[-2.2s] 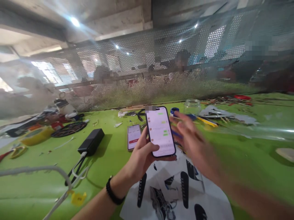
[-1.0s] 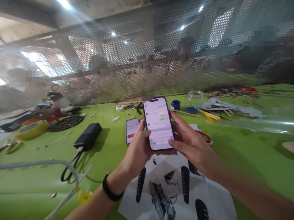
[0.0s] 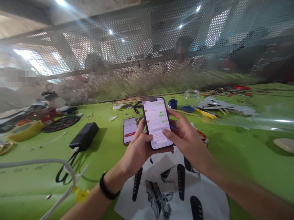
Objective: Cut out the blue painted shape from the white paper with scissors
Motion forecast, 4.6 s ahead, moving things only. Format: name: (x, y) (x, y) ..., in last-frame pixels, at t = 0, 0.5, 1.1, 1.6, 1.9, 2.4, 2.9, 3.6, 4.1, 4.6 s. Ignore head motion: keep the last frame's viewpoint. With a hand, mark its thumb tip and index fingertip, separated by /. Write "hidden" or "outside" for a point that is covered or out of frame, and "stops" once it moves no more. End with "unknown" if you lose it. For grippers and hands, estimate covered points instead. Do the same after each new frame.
black smartphone with chat screen: (158, 123) (156, 124) (158, 124) (155, 123) (155, 123) (157, 124) (157, 126) (145, 123) (157, 125) (159, 125)
left hand: (155, 135)/(153, 116) (162, 132)/(152, 115) (158, 133)/(155, 117) (155, 137)/(153, 116) (155, 138)/(152, 116) (153, 130)/(153, 117) (152, 127)/(153, 118) (142, 121)/(142, 117) (155, 132)/(154, 118) (164, 142)/(157, 119)
right hand: (161, 127)/(165, 112) (163, 130)/(164, 113) (165, 130)/(166, 113) (164, 135)/(163, 109) (164, 136)/(163, 110) (164, 132)/(164, 113) (164, 132)/(165, 115) (178, 115)/(173, 109) (165, 122)/(162, 112) (164, 129)/(165, 115)

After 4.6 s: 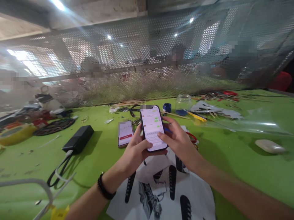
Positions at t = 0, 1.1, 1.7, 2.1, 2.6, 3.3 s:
black smartphone with chat screen: (153, 128) (148, 127) (149, 129) (124, 126) (107, 133) (107, 130)
left hand: (156, 144)/(151, 122) (148, 135)/(148, 120) (154, 142)/(150, 121) (122, 118)/(134, 122) (108, 124)/(106, 125) (109, 131)/(102, 126)
right hand: (157, 132)/(159, 118) (159, 136)/(157, 115) (157, 139)/(157, 116) (170, 124)/(166, 112) (175, 138)/(171, 139) (181, 142)/(177, 140)

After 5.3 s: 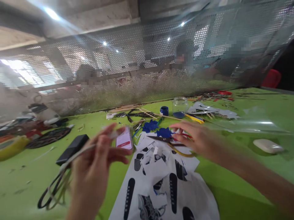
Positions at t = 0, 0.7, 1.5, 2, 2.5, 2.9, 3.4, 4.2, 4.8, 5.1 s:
smartphone with red button on screen: (124, 139) (124, 139) (129, 134) (128, 131) (128, 127) (124, 131) (119, 136) (119, 142) stops
white charging cable with yellow tag: (83, 152) (106, 183) (121, 182) (115, 190) (118, 187) (120, 183) (118, 164) stops
scissors with red and yellow handles: (171, 142) (171, 142) (171, 142) (171, 142) (171, 142) (171, 142) (171, 142) (177, 143) (182, 139) (179, 136)
left hand: (120, 139)/(122, 133) (121, 136)/(129, 139) (134, 130)/(131, 125) unknown
right hand: (172, 137)/(166, 134) (143, 149)/(146, 147) (141, 136)/(146, 142) (135, 141)/(139, 139) (141, 142)/(140, 144) (141, 143)/(140, 142) (155, 141)/(156, 143) (176, 143)/(175, 142) (186, 141)/(182, 141) unknown

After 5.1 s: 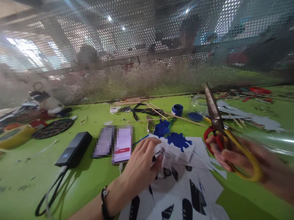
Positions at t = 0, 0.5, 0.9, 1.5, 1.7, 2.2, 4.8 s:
scissors with red and yellow handles: (195, 146) (191, 138) (188, 132) (225, 140) (218, 142) (222, 141) hidden
white paper with blue painted shape: (178, 142) (178, 142) (178, 142) (175, 147) (171, 153) (175, 157) (148, 130)
left hand: (158, 155)/(163, 145) (177, 190)/(178, 167) (178, 188)/(178, 168) (170, 156)/(168, 151) (172, 154)/(169, 165) (170, 159)/(157, 171) (148, 137)/(139, 148)

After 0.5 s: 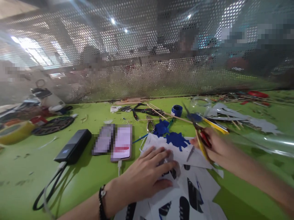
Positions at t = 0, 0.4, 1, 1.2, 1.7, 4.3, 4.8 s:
scissors with red and yellow handles: (190, 138) (187, 133) (222, 139) (215, 142) (218, 140) hidden hidden
white paper with blue painted shape: (177, 141) (177, 141) (174, 145) (170, 152) (174, 156) (148, 128) (133, 119)
left hand: (175, 188)/(177, 166) (175, 186)/(177, 166) (168, 152)/(166, 149) (171, 151)/(167, 163) (168, 156)/(156, 168) (148, 134)/(139, 145) (133, 128)/(122, 144)

